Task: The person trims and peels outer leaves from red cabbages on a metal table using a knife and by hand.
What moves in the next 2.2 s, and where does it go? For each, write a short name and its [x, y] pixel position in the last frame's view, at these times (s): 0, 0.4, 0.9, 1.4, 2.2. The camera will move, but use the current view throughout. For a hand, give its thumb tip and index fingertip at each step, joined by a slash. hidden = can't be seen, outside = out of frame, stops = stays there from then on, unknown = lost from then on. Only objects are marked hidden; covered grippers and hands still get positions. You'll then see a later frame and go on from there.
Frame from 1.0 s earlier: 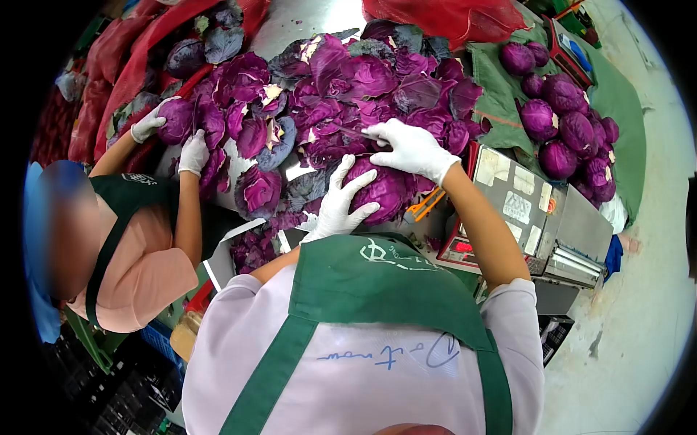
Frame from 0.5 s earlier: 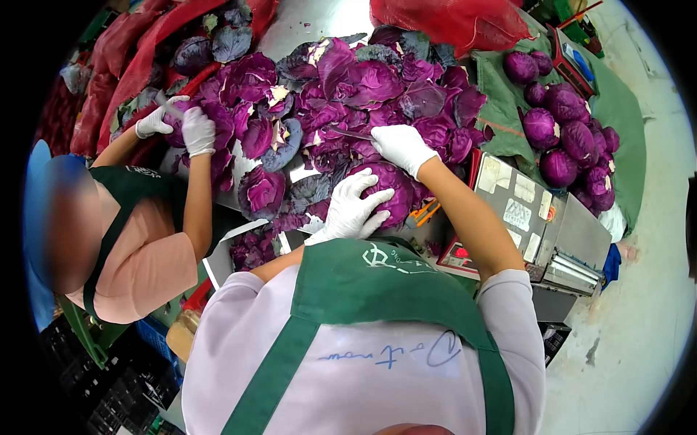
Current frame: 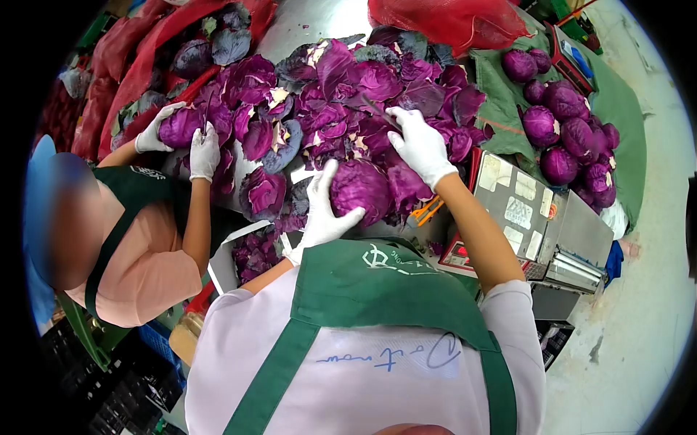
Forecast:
red cabbage head: [360, 191] [346, 190] [382, 140] stops
knife: [382, 113] [376, 154] [405, 121] [423, 104] [386, 112]
left hand: [362, 211]/[330, 164] [335, 170]/[320, 160] [386, 157]/[362, 117] [390, 161]/[365, 121] [393, 161]/[366, 121]
right hand: [390, 132]/[394, 121] [361, 174]/[372, 161] [403, 147]/[411, 121] [423, 129]/[424, 118] [406, 126]/[412, 126]

